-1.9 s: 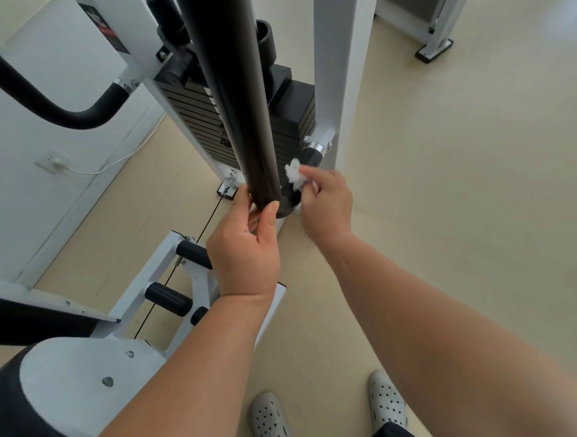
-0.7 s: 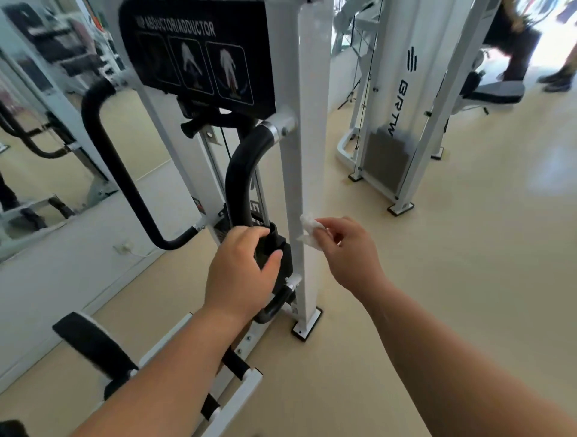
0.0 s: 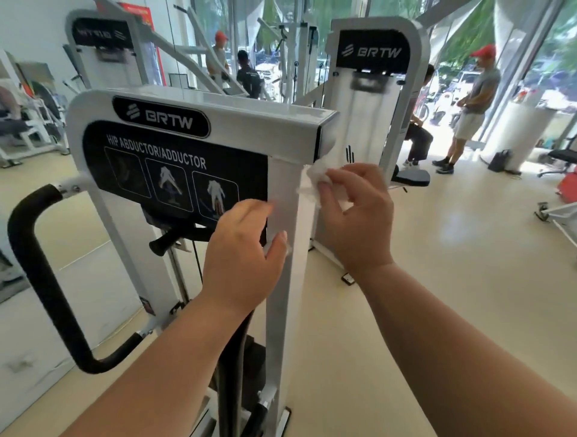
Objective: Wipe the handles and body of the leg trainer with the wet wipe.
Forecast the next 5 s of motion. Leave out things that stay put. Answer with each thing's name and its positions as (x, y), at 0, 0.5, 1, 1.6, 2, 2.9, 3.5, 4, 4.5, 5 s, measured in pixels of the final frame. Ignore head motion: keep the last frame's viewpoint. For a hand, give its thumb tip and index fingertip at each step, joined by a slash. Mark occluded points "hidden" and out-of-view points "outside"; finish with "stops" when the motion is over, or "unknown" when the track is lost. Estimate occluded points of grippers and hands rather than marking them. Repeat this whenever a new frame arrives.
white wet wipe: (316, 183) (279, 175) (267, 223) (296, 224) (290, 231) (296, 244) (301, 234) (291, 292) (293, 301) (295, 287)
left hand: (280, 230)/(272, 206) (254, 236)/(256, 233) (255, 238)/(260, 231) (279, 248)/(276, 215) (283, 265)/(274, 227) (277, 262)/(268, 220) (294, 308)/(287, 271) (289, 332)/(281, 283) (290, 346)/(278, 295) (280, 345)/(273, 311)
right hand: (325, 182)/(326, 175) (296, 179)/(292, 169) (288, 226)/(277, 211) (307, 219)/(299, 212) (301, 222)/(293, 218) (306, 237)/(294, 242) (310, 240)/(304, 235) (298, 290)/(290, 289) (296, 297)/(293, 297) (296, 286)/(296, 279)

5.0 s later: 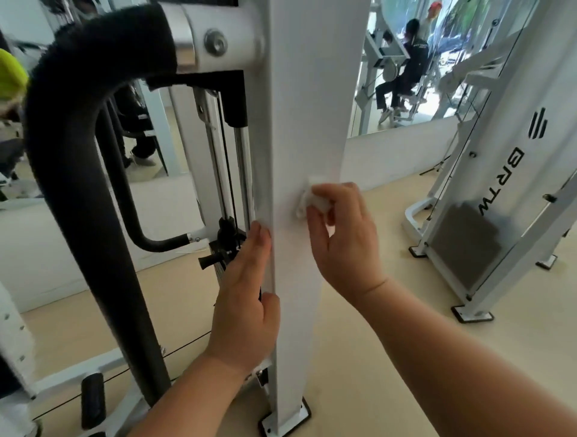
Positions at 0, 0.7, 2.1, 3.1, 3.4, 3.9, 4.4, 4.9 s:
white wet wipe: (312, 202) (297, 205) hidden (263, 311) (263, 317) (303, 294) (302, 314) (301, 332)
left hand: (263, 287)/(265, 226) (273, 296)/(266, 243) (277, 306)/(261, 261) (267, 368)/(261, 360) (259, 373)/(259, 363) (267, 365)/(267, 324) (263, 349)/(269, 319) (268, 375)/(265, 336)
right hand: (315, 204)/(316, 187) (275, 243)/(307, 187) (265, 257)/(257, 173) (276, 368)/(268, 319) (282, 351)/(265, 320) (269, 328)/(313, 286) (275, 348)/(306, 306) (272, 360)/(304, 326)

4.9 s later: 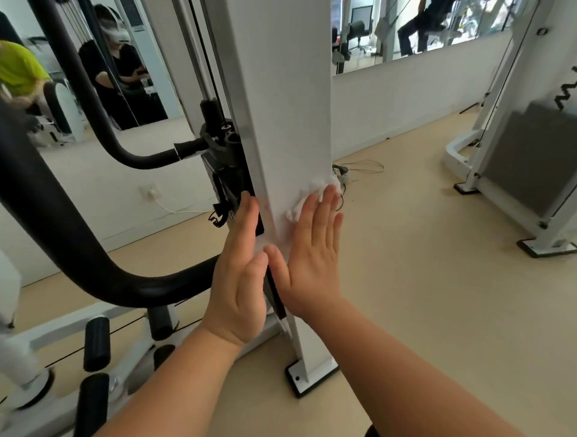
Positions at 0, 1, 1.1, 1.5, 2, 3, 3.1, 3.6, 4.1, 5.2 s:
white wet wipe: (312, 197) (318, 289) (319, 305) (324, 327) (333, 343) (332, 315) (330, 298) (292, 256) (279, 283) hidden
left hand: (260, 244)/(254, 198) (274, 331)/(297, 298) (271, 334)/(297, 302) (286, 340)/(306, 311) (297, 357)/(315, 328) (281, 346)/(303, 327) (273, 347)/(295, 317) (288, 340)/(286, 297) (296, 362)/(284, 317) (280, 420)/(290, 388)
right hand: (270, 238)/(317, 195) (281, 305)/(319, 294) (286, 319)/(322, 308) (299, 329)/(324, 327) (325, 340)/(334, 345) (306, 321)/(333, 314) (304, 316)/(334, 298) (295, 308)/(290, 259) (306, 321)/(279, 293) (311, 377)/(292, 357)

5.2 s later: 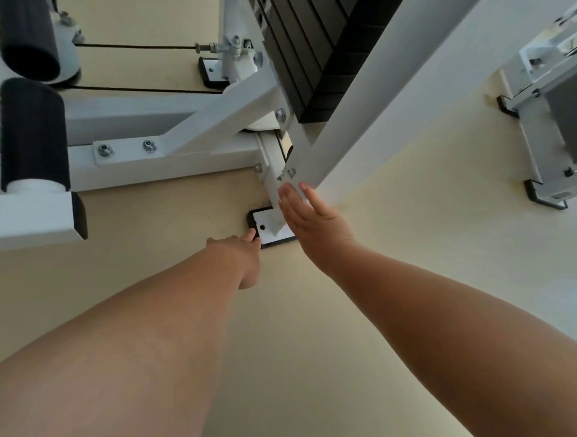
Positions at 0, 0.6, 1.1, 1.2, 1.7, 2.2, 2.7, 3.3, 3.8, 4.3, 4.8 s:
white wet wipe: hidden hidden hidden hidden (259, 192) (226, 156) (189, 115) (183, 118) (172, 125) (193, 165) (209, 161)
left hand: (237, 267)/(256, 236) (243, 279)/(261, 245) (224, 290)/(237, 258) (227, 289)/(238, 258) (202, 237)/(210, 205) (132, 192)/(96, 133) (133, 187)/(94, 134) (134, 188)/(101, 155) (130, 186)/(100, 160) (124, 184)/(97, 161) (124, 186)/(97, 168)
right hand: (298, 231)/(278, 198) (302, 242)/(280, 206) (295, 248)/(275, 215) (297, 250)/(277, 215) (266, 231)/(252, 203) (200, 159)/(203, 105) (198, 175)/(191, 109) (202, 171)/(181, 113) (195, 190)/(167, 127) (207, 206)/(200, 151) (192, 202)/(225, 148)

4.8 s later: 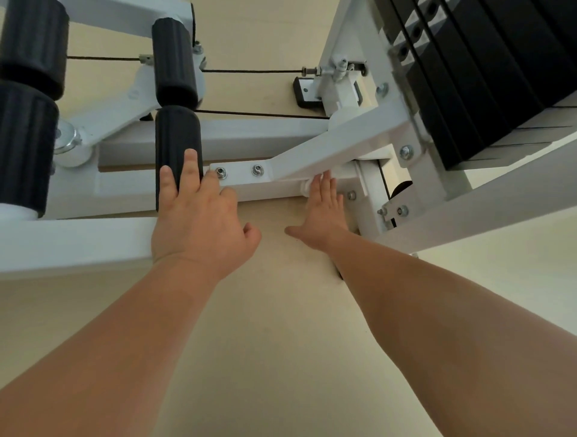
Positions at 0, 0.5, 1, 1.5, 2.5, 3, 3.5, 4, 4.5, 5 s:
white wet wipe: (307, 187) (258, 153) (250, 157) (242, 170) (319, 205) (260, 253) (245, 275) hidden hidden hidden
left hand: (251, 219)/(223, 196) (250, 219)/(225, 219) (247, 214)/(226, 215) (239, 214)/(223, 215) (252, 283)/(244, 250) (235, 360)/(220, 314) (228, 359)/(211, 319) unknown
right hand: (286, 227)/(324, 174) (244, 203)/(256, 153) (244, 197)/(244, 153) (247, 223)/(243, 180) (330, 253)/(327, 191) (278, 293)/(278, 245) (268, 312)/(259, 280) unknown

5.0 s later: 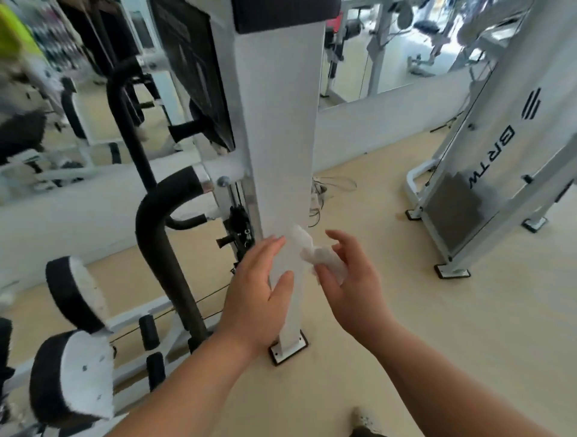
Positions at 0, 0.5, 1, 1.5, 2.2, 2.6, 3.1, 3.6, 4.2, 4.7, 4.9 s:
white wet wipe: (316, 252) (306, 131) (318, 70) (312, 170) (308, 243) (299, 261) (295, 278) (294, 311) (294, 336) (293, 343) (292, 346)
left hand: (287, 268)/(284, 237) (275, 206)/(266, 149) (261, 205)/(257, 154) (263, 213)/(262, 148) (283, 261)/(295, 212) (283, 283)/(293, 236) (295, 304)/(299, 277) (306, 321)/(309, 302) (307, 336)/(305, 319) (304, 344)/(303, 331) (304, 344)/(304, 330)
right hand: (319, 266)/(322, 238) (310, 137)/(302, 121) (316, 114)/(310, 63) (313, 106)/(305, 56) (299, 254)/(294, 226) (296, 279)/(297, 241) (294, 300)/(297, 268) (288, 330)/(295, 307) (293, 346)/(295, 324) (291, 353)/(293, 340) (292, 351)/(294, 337)

